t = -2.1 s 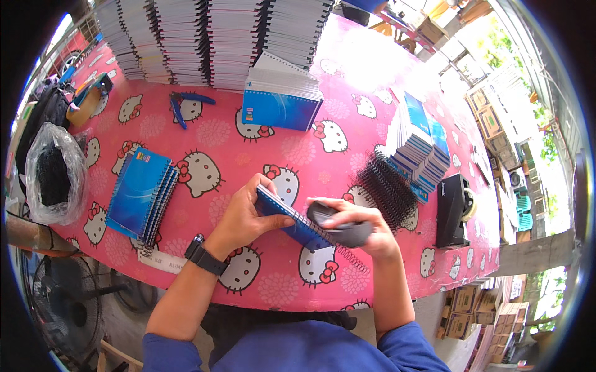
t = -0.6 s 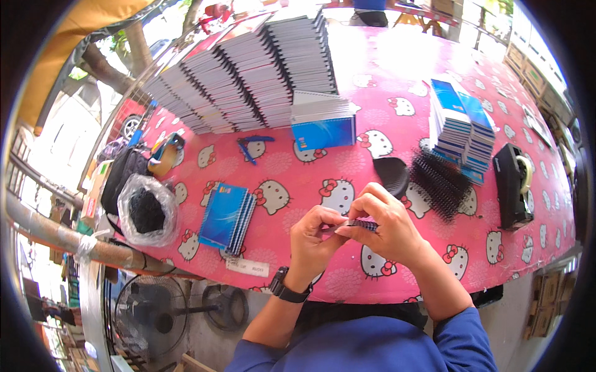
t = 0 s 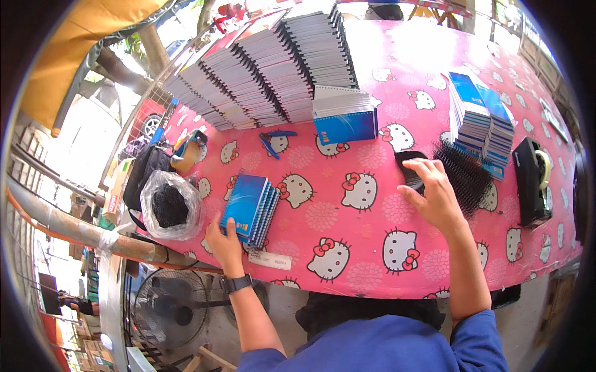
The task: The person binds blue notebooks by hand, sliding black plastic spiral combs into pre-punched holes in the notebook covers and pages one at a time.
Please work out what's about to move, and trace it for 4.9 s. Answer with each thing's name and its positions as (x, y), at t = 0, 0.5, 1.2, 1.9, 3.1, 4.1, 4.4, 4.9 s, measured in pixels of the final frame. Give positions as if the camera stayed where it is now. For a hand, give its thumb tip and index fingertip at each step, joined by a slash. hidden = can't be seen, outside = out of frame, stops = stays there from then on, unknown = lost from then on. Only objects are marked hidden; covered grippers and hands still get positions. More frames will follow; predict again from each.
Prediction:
blue notebook: (346, 126) (356, 126) (362, 191) (356, 214) (359, 219) (356, 222) stops
black curved rubber tool: (410, 167) (410, 167) (410, 167) (410, 167) (410, 167) (410, 167) (399, 169) (392, 175)
black spiral coil: hidden hidden hidden (413, 203) (405, 226) (411, 232) (420, 238) (421, 238)
left hand: (233, 218)/(216, 211) (347, 128)/(348, 117) (358, 185)/(359, 175) (373, 216)/(377, 205) (376, 223)/(377, 216) (390, 233)/(388, 219) (389, 238)/(388, 222) (387, 236)/(384, 225)
right hand: (401, 190)/(408, 162) (404, 182)/(405, 175) (438, 176)/(443, 163) (401, 201)/(396, 185) (395, 218)/(392, 212) (396, 213)/(393, 191) (389, 198)/(385, 161) (386, 197)/(388, 167)

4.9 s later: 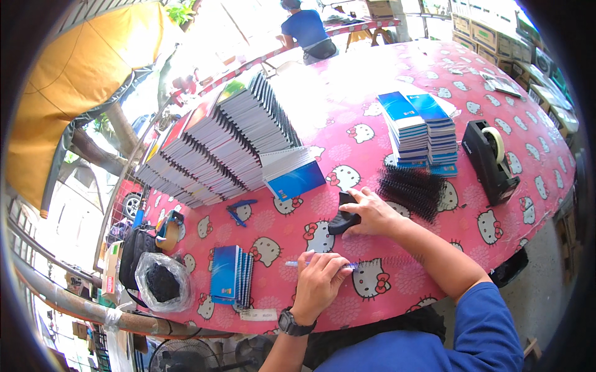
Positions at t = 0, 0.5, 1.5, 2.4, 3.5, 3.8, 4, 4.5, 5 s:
blue notebook: (321, 266) (323, 270) (331, 266) (332, 257) (270, 262) (203, 284) (227, 278) stops
black curved rubber tool: (345, 215) (360, 263) (333, 256) (347, 204) (354, 202) stops
black spiral coil: (385, 261) (369, 271) (339, 262) (332, 246) (260, 251) (207, 275) (237, 274) hidden hidden
black spiral coil: hidden hidden hidden hidden hidden (402, 240) (398, 234) (396, 218) (390, 218)
left hand: (352, 270)/(347, 261) (332, 275)/(326, 269) (330, 265)/(307, 256) (315, 254)/(305, 248) (245, 267)/(238, 269) (182, 249)/(185, 252) (234, 248)/(234, 245) (268, 238)/(260, 216) (290, 169)/(290, 161)
right hand: (347, 235)/(342, 207) (374, 278)/(354, 264) (341, 268)/(334, 251) (338, 209)/(340, 186) (311, 273)/(296, 225) (376, 235)/(388, 221) (375, 233)/(384, 220) (381, 208)/(381, 200) (372, 214)/(371, 209)

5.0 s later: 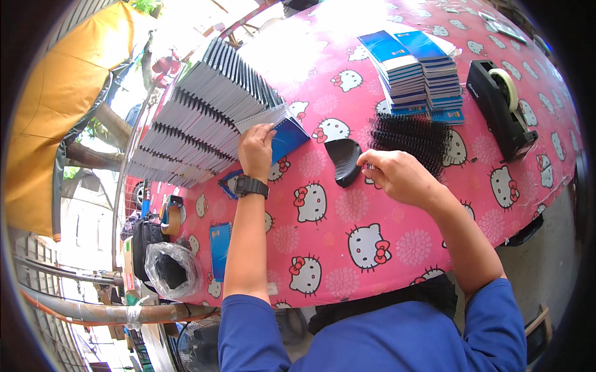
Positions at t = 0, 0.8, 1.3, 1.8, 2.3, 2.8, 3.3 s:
blue notebook: (282, 140) (316, 219) (315, 220) (307, 227) (307, 230) (310, 233) (313, 237)
black curved rubber tool: (345, 160) (345, 160) (345, 160) (345, 160) (340, 170) (352, 193) (340, 213)
black spiral coil: (386, 177) (360, 194) (358, 205) (362, 209) (380, 221) (382, 237) (363, 237)
left hand: (272, 132)/(270, 123) (321, 219)/(317, 208) (320, 220)/(316, 212) (343, 227)/(336, 217) (341, 236)/(331, 220) (321, 240)/(309, 228) (322, 238)/(314, 231)
right hand: (365, 174)/(364, 166) (349, 205)/(339, 195) (346, 217)/(337, 207) (343, 182)/(332, 155) (348, 194)/(331, 160) (358, 212)/(349, 187) (342, 223)/(338, 209)

